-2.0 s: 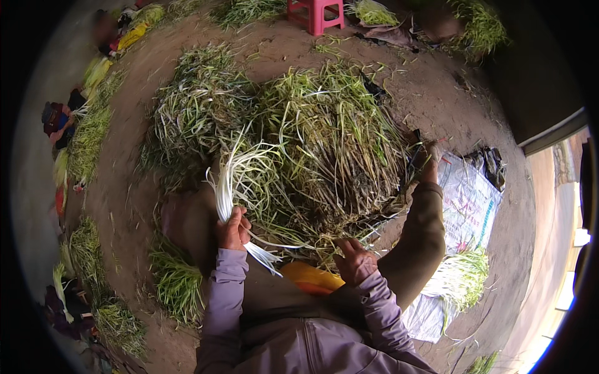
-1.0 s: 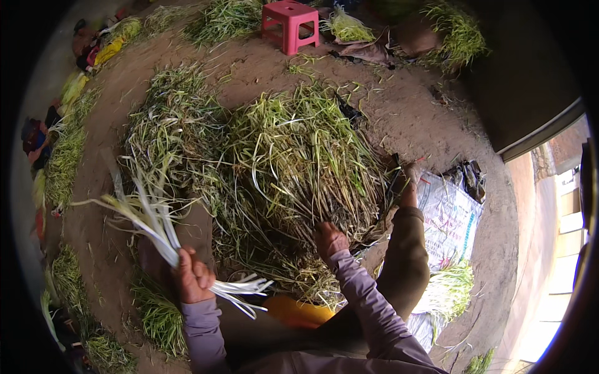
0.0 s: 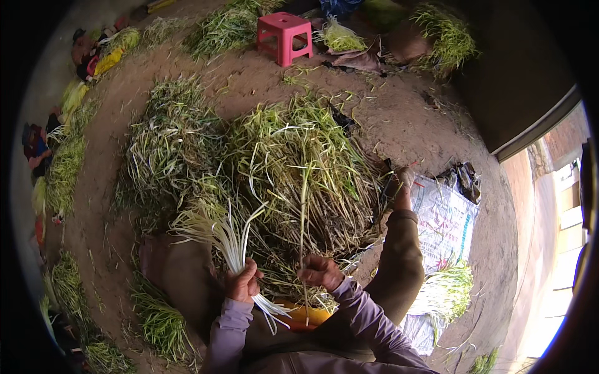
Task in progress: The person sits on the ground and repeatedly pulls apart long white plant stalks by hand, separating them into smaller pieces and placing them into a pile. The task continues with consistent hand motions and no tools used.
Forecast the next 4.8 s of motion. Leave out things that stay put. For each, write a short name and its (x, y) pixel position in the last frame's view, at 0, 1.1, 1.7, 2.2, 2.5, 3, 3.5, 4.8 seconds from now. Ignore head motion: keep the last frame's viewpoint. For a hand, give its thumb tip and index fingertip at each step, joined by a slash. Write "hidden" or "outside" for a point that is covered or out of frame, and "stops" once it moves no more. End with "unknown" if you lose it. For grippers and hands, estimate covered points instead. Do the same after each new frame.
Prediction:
bunch of peeled white stalks: (235, 257) (233, 236) (257, 251) (235, 253) (252, 257) (253, 259) (230, 254) (245, 251)
long pale plant stalk: (303, 213) (259, 229) (273, 244) (252, 249) (274, 249) (266, 249) (238, 246) (254, 264)
left hand: (253, 264)/(250, 265) (253, 252)/(249, 246) (270, 271)/(268, 271) (257, 266)/(256, 267) (270, 271)/(268, 269) (269, 272)/(266, 273) (243, 262)/(242, 267) (254, 264)/(259, 266)
right hand: (299, 274)/(304, 273) (264, 278)/(267, 267) (278, 281)/(277, 280) (318, 275)/(319, 274) (319, 271)/(322, 264) (315, 268)/(313, 266) (388, 251)/(385, 252) (276, 298)/(275, 301)

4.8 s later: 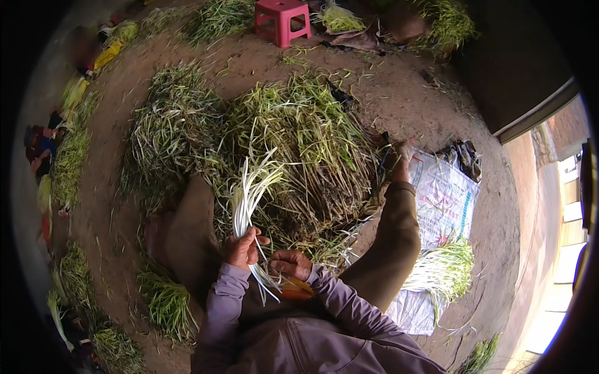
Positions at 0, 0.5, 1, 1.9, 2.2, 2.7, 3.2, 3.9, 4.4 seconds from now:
bunch of peeled white stalks: (242, 217) (246, 226) (194, 208) (196, 207) (202, 207) (137, 201) (198, 211) (221, 221) (248, 227)
long pale plant stalk: (252, 230) (258, 240) (208, 231) (214, 227) (216, 229) hidden hidden hidden hidden
long pale plant stalk: hidden hidden hidden hidden hidden hidden hidden (291, 202) (272, 218)
left hand: (252, 230)/(257, 232) (257, 238)/(262, 244) (206, 216)/(213, 220) (204, 211)/(214, 214) (207, 212)/(218, 218) (144, 210)/(157, 215) (198, 216)/(210, 225) (239, 228)/(237, 231) (267, 240)/(262, 233)
right hand: (273, 263)/(272, 268) (271, 276)/(270, 280) (301, 294)/(303, 297) (287, 264)/(283, 258) (282, 273)/(281, 274) (315, 210)/(316, 207) (317, 180)/(323, 176) (289, 267)/(292, 262) (277, 286)/(276, 279)

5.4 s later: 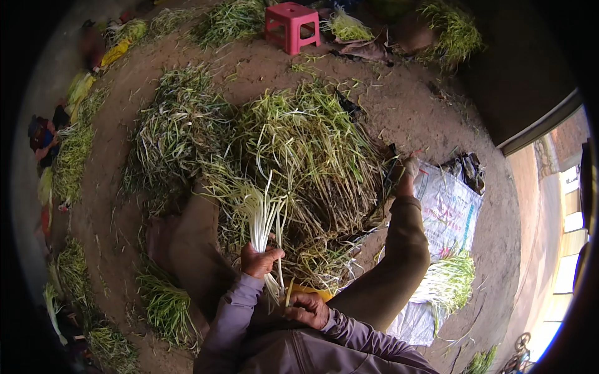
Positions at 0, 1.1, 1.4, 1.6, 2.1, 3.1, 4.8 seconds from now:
bunch of peeled white stalks: (259, 234) (271, 240) (271, 240) (271, 242) (268, 239) (160, 211) (207, 229)
long pale plant stalk: (279, 238) (287, 240) (286, 240) (286, 240) (283, 239) (195, 241) (234, 255)
left hand: (282, 251)/(273, 237) (290, 260)/(285, 244) (285, 254)/(284, 249) (282, 255)/(283, 252) (280, 252)/(279, 250) (172, 214)/(177, 209) (219, 235)/(225, 240)
right hand: (289, 307)/(288, 307) (326, 254)/(326, 259) (312, 250)/(308, 254) (297, 244)/(292, 248) (293, 247)/(295, 255) (324, 291)/(324, 290) (300, 288)/(299, 283)

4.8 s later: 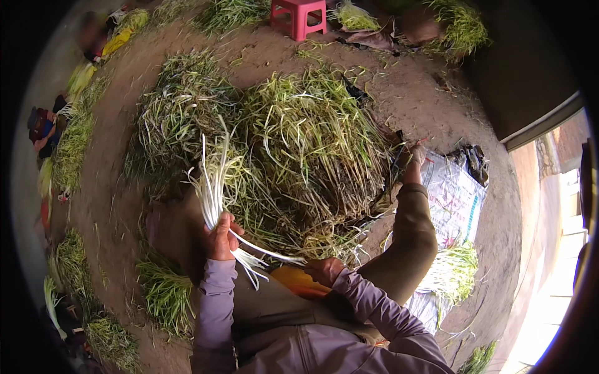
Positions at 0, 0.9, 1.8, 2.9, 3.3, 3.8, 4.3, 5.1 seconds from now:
bunch of peeled white stalks: (212, 208) (210, 205) (227, 208) (256, 226) (243, 221) (248, 220) (254, 219) (265, 219)
thin pale plant stalk: hidden hidden hidden hidden hidden hidden (354, 155) (317, 188)
left hand: (226, 214)/(232, 220) (218, 211)/(226, 215) (232, 214)/(242, 228) (277, 241)/(268, 234) (264, 234)/(256, 231) (268, 233)/(261, 230) (274, 234)/(266, 230) (286, 235)/(278, 230)
right hand: (307, 274)/(306, 269) (296, 269)/(293, 263) (309, 216)/(311, 209) (293, 265)/(294, 260) (299, 269)/(302, 268) (350, 169)/(356, 167) (350, 173)/(354, 171) (324, 235)/(326, 231)

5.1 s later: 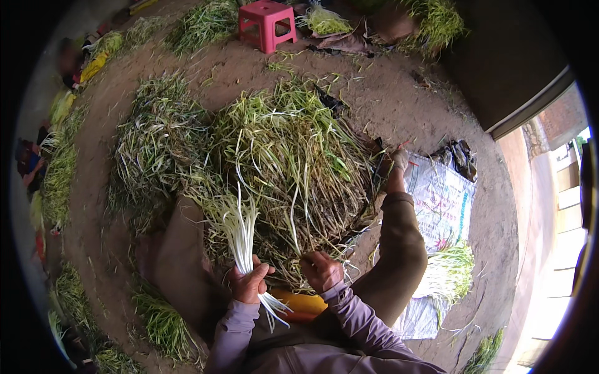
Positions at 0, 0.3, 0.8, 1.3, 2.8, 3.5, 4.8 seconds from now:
bunch of peeled white stalks: (243, 252) (245, 255) (235, 256) (241, 256) (248, 250) (218, 245) (215, 238)
thin pale plant stalk: (292, 217) (273, 234) (266, 238) (266, 238) hidden hidden hidden
long pale plant stalk: (306, 184) (306, 184) (306, 188) (298, 215) (265, 263) (241, 291) (252, 295)
left hand: (266, 267)/(258, 262) (269, 267)/(259, 263) (257, 269)/(249, 266) (263, 270)/(255, 266) (269, 265)/(264, 261) (237, 256)/(237, 249) (231, 247)/(234, 248)
right hand: (305, 262)/(307, 258) (285, 289)/(288, 284) (306, 234)/(312, 232) (297, 261)/(300, 258) (282, 267)/(283, 261) (294, 316)/(292, 310) (289, 307)/(287, 304)

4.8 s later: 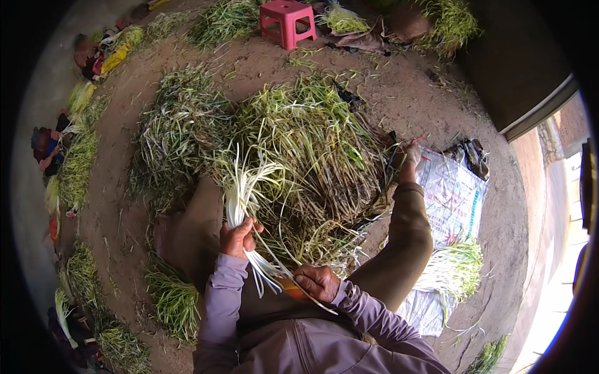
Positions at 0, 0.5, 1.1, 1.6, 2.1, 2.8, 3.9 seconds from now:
bunch of peeled white stalks: (235, 210) (188, 195) (217, 208) (237, 215) (263, 224) (274, 226) (250, 219)
long pale plant stalk: (267, 248) (240, 229) (253, 243) (295, 220) (280, 231) hidden hidden
left hand: (250, 219)/(252, 221) (201, 200)/(205, 200) (230, 214)/(232, 215) (249, 216)/(255, 221) (271, 231)/(273, 236) (279, 235)/(284, 243) (260, 229)/(262, 239)
right hand: (299, 280)/(297, 278) (328, 265)/(325, 263) (294, 261)/(291, 250) (300, 243)/(296, 247) (288, 260)/(288, 261) (282, 261)/(281, 257) (343, 168)/(347, 166)

